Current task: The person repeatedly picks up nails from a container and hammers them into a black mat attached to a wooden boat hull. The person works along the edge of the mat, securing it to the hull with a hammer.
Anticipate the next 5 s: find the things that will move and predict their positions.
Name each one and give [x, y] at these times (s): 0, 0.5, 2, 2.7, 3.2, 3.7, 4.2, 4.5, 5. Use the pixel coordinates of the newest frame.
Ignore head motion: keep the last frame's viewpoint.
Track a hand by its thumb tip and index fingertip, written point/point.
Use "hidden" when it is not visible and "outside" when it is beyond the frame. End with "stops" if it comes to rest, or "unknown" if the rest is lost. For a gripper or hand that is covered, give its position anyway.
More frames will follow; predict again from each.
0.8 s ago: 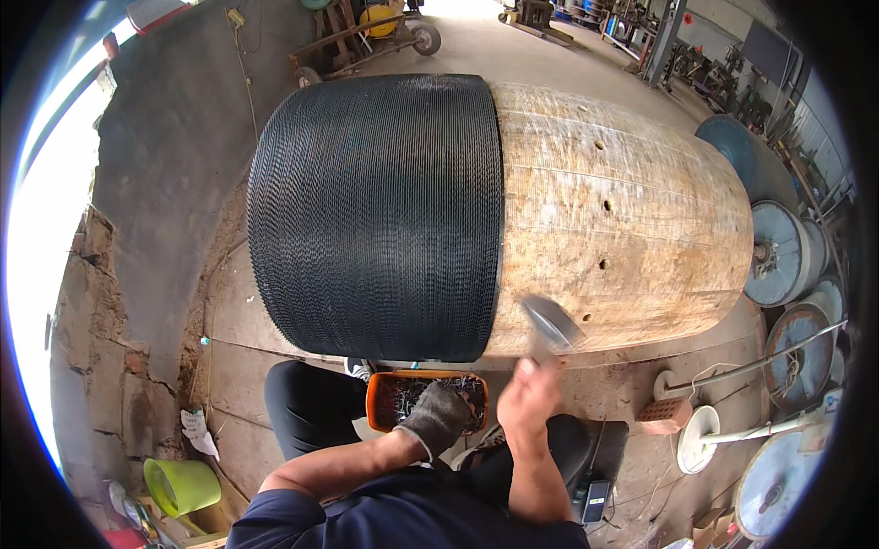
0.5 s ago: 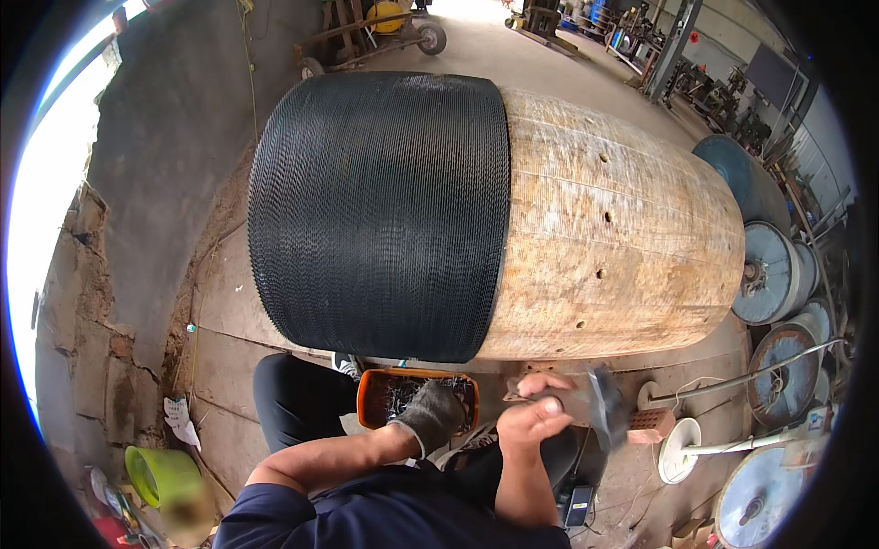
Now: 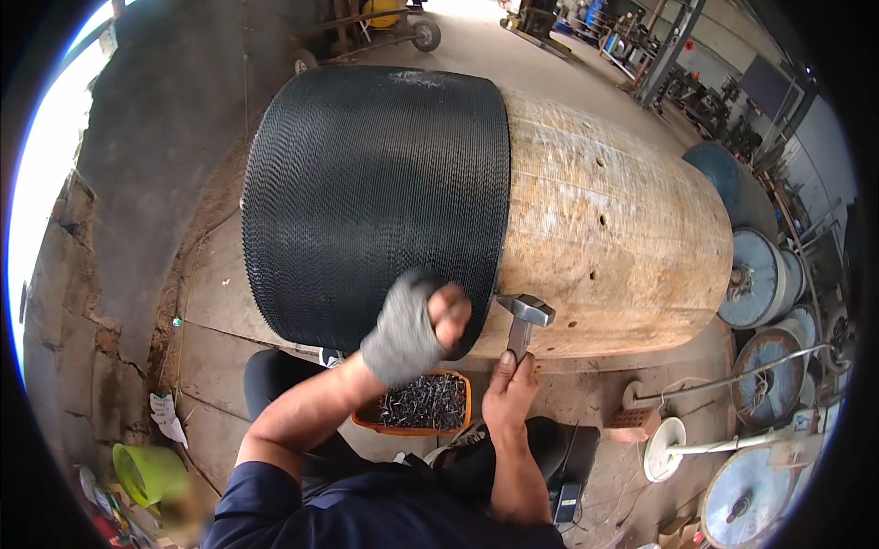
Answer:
steel hammer: [522, 323] [560, 369] [512, 331] [520, 324] [546, 347] [531, 335] [599, 411] [557, 360] [564, 386]
left hand: [453, 330]/[469, 313] [440, 233]/[464, 211] [472, 300]/[502, 267] [481, 318]/[487, 271] [438, 414]/[436, 407] [449, 413]/[447, 408] [450, 340]/[460, 326] [442, 258]/[455, 238] [430, 215]/[448, 195]
right hand: [510, 358]/[517, 360] [526, 384]/[528, 377] [499, 366]/[513, 358] [508, 360]/[520, 353] [526, 372]/[525, 368] [516, 368]/[516, 368] [543, 395]/[538, 382] [528, 378]/[526, 374] [526, 373]/[531, 362]

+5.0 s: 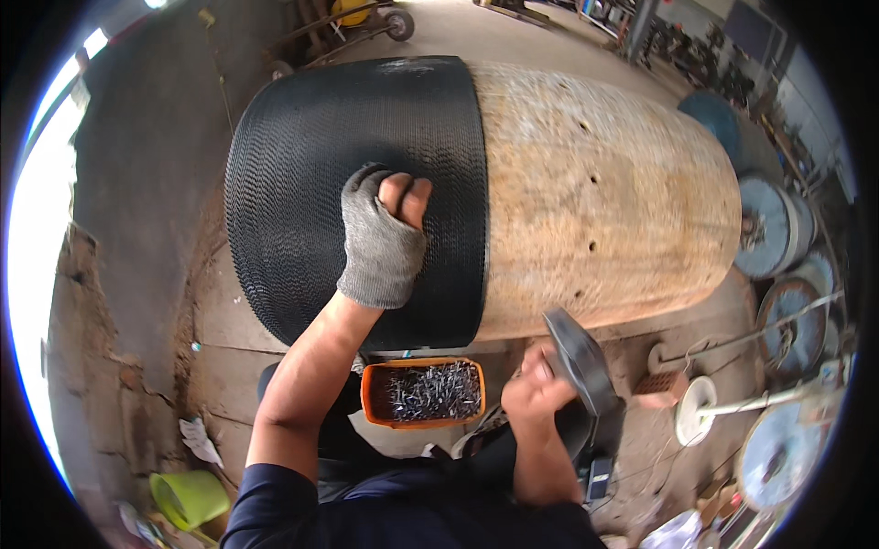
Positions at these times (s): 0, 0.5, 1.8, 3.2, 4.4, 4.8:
steel hammer: [574, 364] [520, 313] [520, 288] [521, 296] [570, 336] [580, 354]
left hand: [412, 204]/[424, 180] [468, 287]/[488, 253] [467, 371]/[476, 349] [463, 414]/[460, 405] [427, 246]/[438, 227] [432, 241]/[437, 219]
right hand: [532, 354]/[537, 341] [514, 345]/[522, 339] [517, 330]/[523, 329] [513, 335]/[517, 339] [530, 346]/[530, 347] [529, 341]/[537, 338]

